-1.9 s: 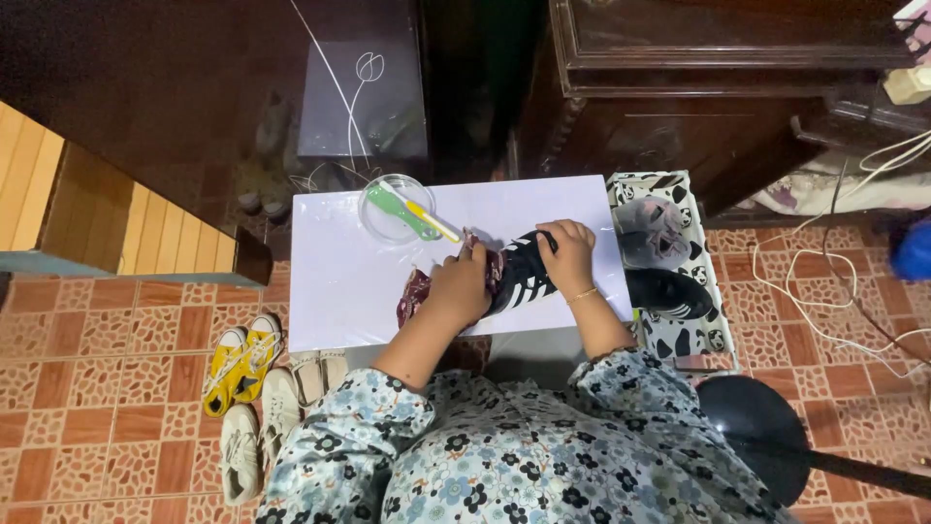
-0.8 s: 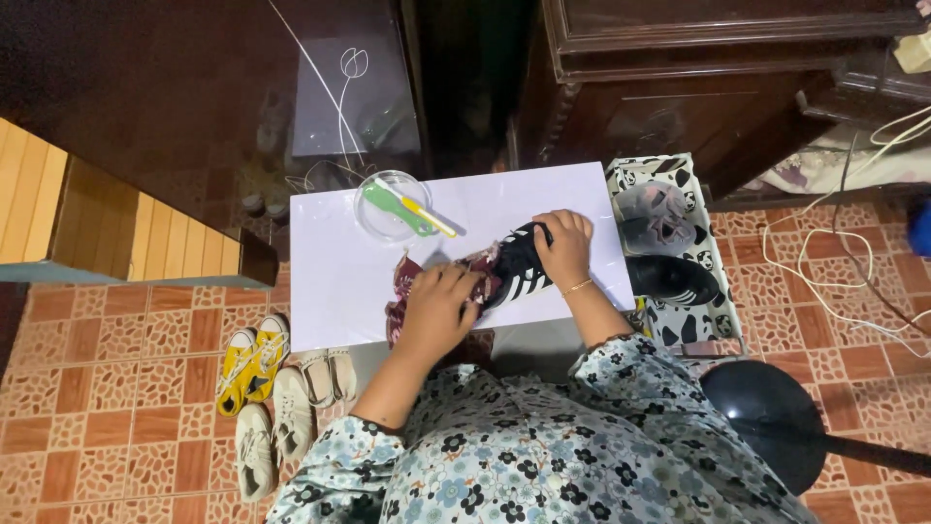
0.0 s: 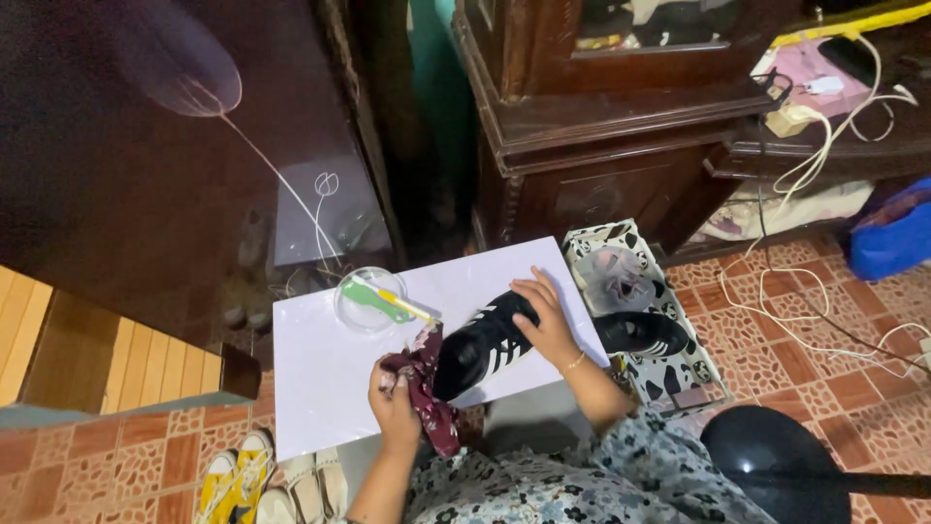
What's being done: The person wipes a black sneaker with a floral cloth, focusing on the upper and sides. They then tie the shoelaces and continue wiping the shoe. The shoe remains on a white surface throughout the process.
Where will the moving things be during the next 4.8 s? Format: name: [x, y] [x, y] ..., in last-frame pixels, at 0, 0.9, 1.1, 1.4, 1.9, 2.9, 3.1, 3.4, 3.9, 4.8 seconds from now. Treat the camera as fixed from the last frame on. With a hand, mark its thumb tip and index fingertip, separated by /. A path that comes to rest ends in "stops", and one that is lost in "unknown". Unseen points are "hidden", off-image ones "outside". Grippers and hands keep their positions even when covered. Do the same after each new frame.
maroon floral cloth: [422, 386] [517, 342] [518, 386] [507, 385] [474, 401] [448, 389] [444, 386] [447, 389] [449, 385] [520, 339]
black sneaker with white stripes: [486, 344] [453, 366] [453, 366] [453, 366] [453, 366] [491, 335] [489, 333] [496, 330] [509, 326] [471, 345]
left hand: [400, 374]/[406, 365] [488, 382]/[451, 331] [521, 400]/[528, 312] [507, 402]/[496, 337] [471, 418]/[462, 366] [455, 403]/[454, 381] [447, 402]/[446, 378] [441, 388]/[441, 373] [444, 361]/[424, 353] [448, 390]/[450, 352]
right hand: [514, 313]/[511, 287] [530, 326]/[525, 308] [511, 374]/[502, 334] [522, 382]/[508, 342] [475, 434]/[462, 392] [473, 393]/[461, 379] [468, 390]/[461, 382] [462, 389]/[450, 371] [447, 344]/[445, 326] [517, 338]/[533, 299]

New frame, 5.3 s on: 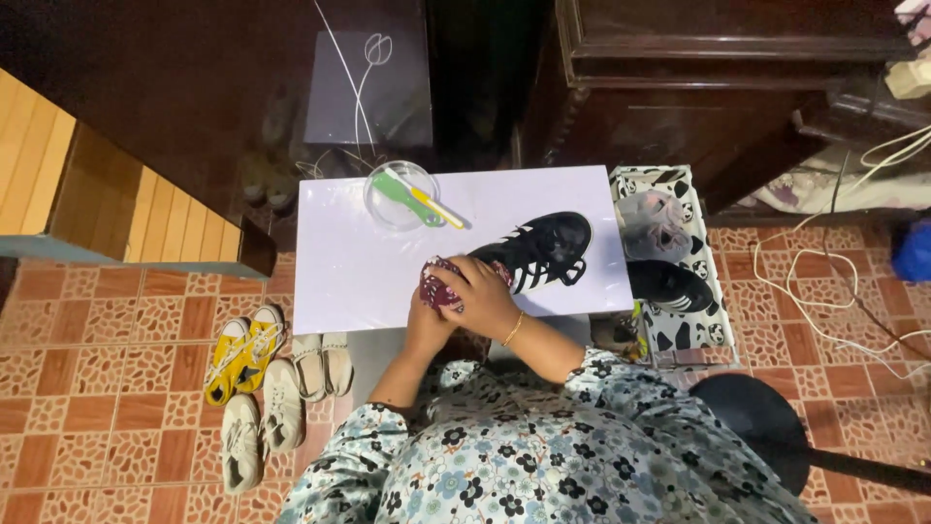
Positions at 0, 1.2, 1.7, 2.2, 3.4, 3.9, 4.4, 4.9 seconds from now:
maroon floral cloth: [444, 284] [510, 242] [534, 220] [556, 206] [576, 205] [592, 206] [574, 203] [464, 256]
black sneaker with white stripes: [524, 255] [508, 269] [503, 267] [505, 264] [508, 265] [508, 266] [503, 271] [529, 255]
right hand: [441, 303]/[431, 269] [498, 251]/[511, 217] [526, 229]/[538, 199] [548, 215]/[566, 189] [569, 210]/[590, 186] [582, 211]/[608, 192] [568, 205]/[590, 179] [457, 273]/[457, 238]

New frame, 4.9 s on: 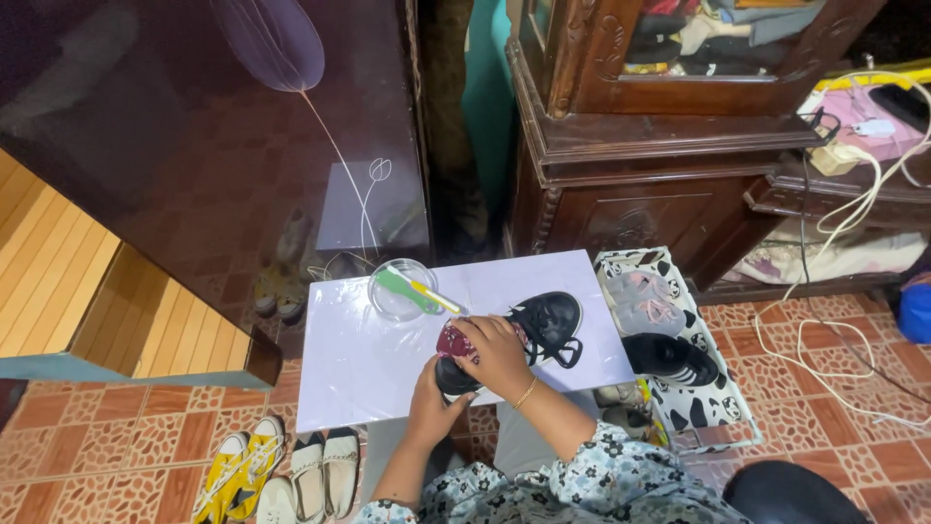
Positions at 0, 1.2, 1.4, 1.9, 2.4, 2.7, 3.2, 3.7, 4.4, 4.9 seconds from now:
maroon floral cloth: [460, 339] [476, 354] [457, 371] [439, 399] [424, 369] [419, 370] [426, 356] [424, 386] [473, 360] [489, 332]
black sneaker with white stripes: [521, 333] [514, 336] [515, 335] [504, 340] [514, 338] [512, 338] [513, 338] [505, 338] [514, 336] [501, 347]
left hand: [476, 390]/[451, 353] [475, 389]/[451, 348] [469, 387]/[446, 348] [459, 415]/[429, 378] [429, 386]/[419, 350] [422, 383]/[420, 352] [433, 371]/[427, 343] [426, 412]/[399, 376] [460, 380]/[437, 343] [473, 392]/[443, 346]
right hand: [454, 356]/[452, 321] [462, 373]/[474, 333] [454, 383]/[452, 350] [456, 413]/[450, 369] [450, 365]/[449, 337] [451, 365]/[451, 340] [448, 365]/[466, 318] [459, 378]/[462, 332] [476, 383]/[463, 367] [491, 346]/[480, 323]

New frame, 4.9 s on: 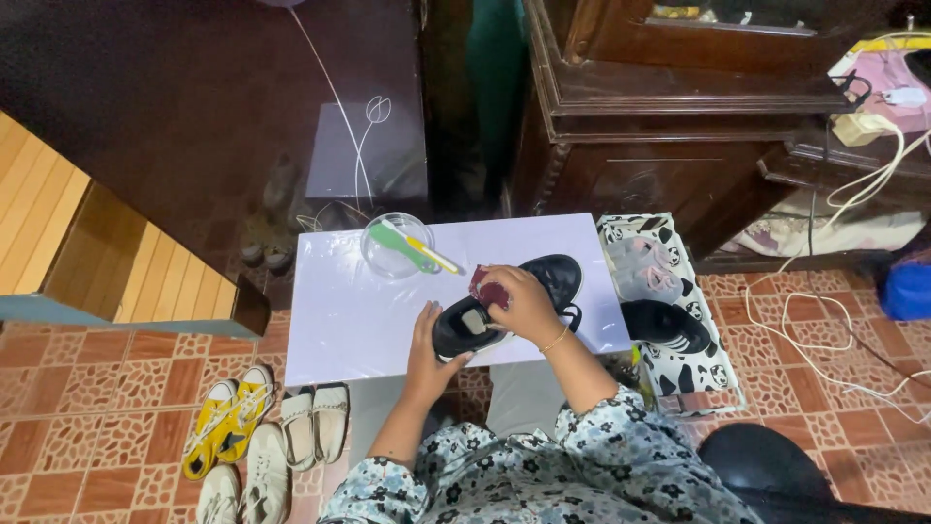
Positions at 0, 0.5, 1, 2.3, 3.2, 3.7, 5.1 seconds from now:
maroon floral cloth: [490, 291] [456, 309] [540, 256] [589, 260] stops
black sneaker with white stripes: [502, 307] [517, 297] [494, 309] [519, 300] [519, 305] [519, 305] [507, 305]
left hand: [471, 351]/[441, 304] [472, 352]/[442, 308] [470, 355]/[442, 308] [522, 350]/[528, 303] [479, 308]/[480, 314] [339, 309]/[344, 304] [477, 349]/[450, 303]
right hand: [492, 305]/[481, 281] [459, 321]/[445, 297] [536, 268]/[537, 246] [584, 268]/[601, 251] [580, 272]/[600, 252] [582, 269]/[601, 251] [596, 266]/[608, 253]

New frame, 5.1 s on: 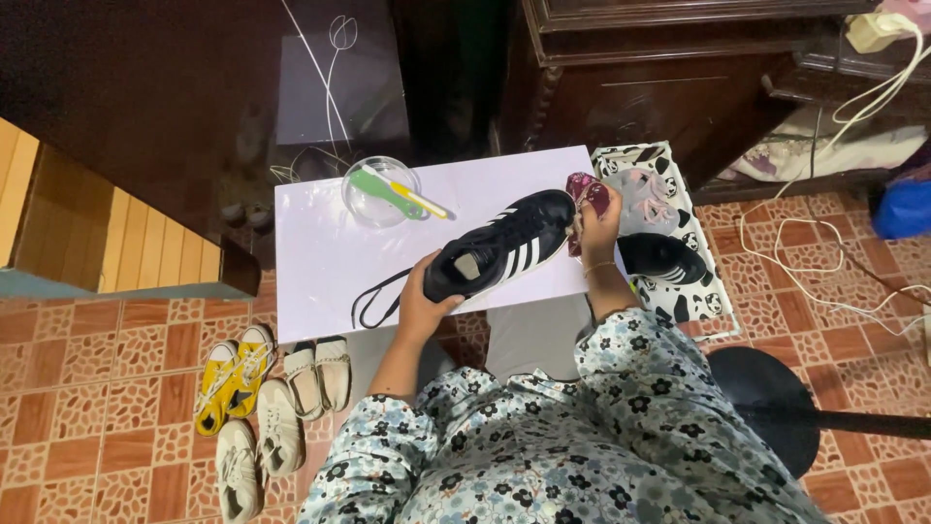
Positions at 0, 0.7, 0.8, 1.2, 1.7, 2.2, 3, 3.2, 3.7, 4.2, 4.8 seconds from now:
maroon floral cloth: [586, 196] [547, 228] [569, 200] [528, 190] [536, 183] [541, 169] [545, 207] [544, 212] [542, 225] [516, 248] [512, 265]
black sneaker with white stripes: [498, 247] [492, 248] [493, 247] [488, 249] [490, 248] [488, 239] [482, 242] [479, 247] [479, 250] [486, 242] [490, 243]
left hand: [468, 295]/[437, 249] [465, 287]/[436, 251] [467, 287]/[437, 250] [461, 292]/[435, 251] [457, 288]/[438, 249] [455, 284]/[439, 246] [454, 282]/[435, 245] [457, 290]/[434, 251] stops
right hand: [588, 200]/[601, 185] [543, 249]/[547, 218] [562, 219]/[572, 187] [513, 195]/[529, 182] [521, 185]/[532, 179] [530, 166]/[532, 173] [523, 232]/[531, 190] [526, 237]/[533, 192] [516, 259]/[520, 214] [498, 282]/[498, 241] [510, 291]/[504, 257]

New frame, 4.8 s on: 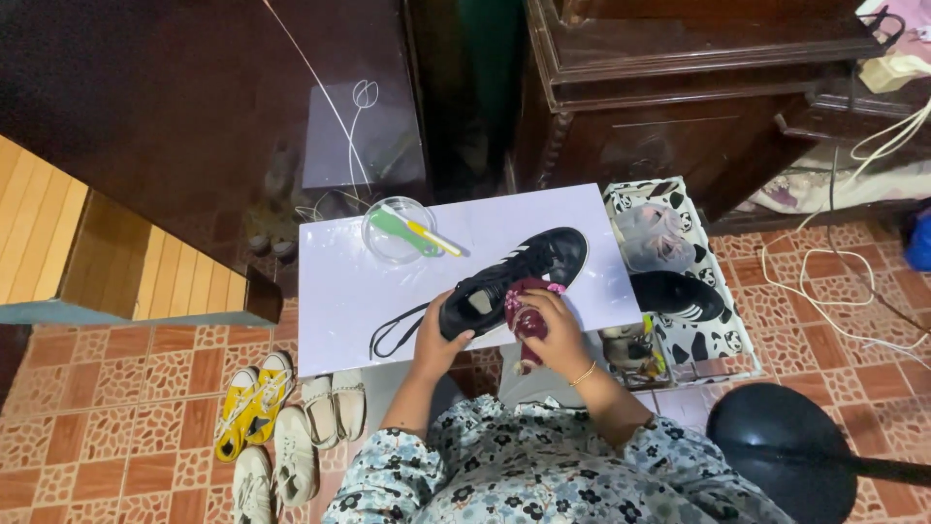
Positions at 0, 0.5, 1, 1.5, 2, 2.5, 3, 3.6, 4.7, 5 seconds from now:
maroon floral cloth: [528, 306] [511, 356] [428, 303] [434, 304] [403, 323] [508, 354] [580, 215] [517, 228] [533, 237] [536, 229]
black sneaker with white stripes: [506, 285] [516, 284] [507, 289] [506, 293] [506, 290] [529, 279] [513, 292] [509, 300] [508, 296] [503, 294]
left hand: [478, 329]/[454, 290] [547, 413]/[517, 346] [435, 306]/[423, 272] [445, 304]/[439, 290] [425, 317]/[417, 294] [517, 332]/[507, 304] [488, 339]/[448, 281] [490, 333]/[469, 309] [490, 332]/[470, 308] [486, 346]/[460, 291]
right hand: [525, 330]/[520, 298] [517, 345]/[509, 327] [508, 250]/[508, 253] [516, 254]/[510, 255] [514, 251]/[509, 252] [503, 363]/[495, 328] [569, 235]/[591, 201] [517, 247]/[523, 224] [529, 248]/[538, 228] [535, 242]/[545, 224]

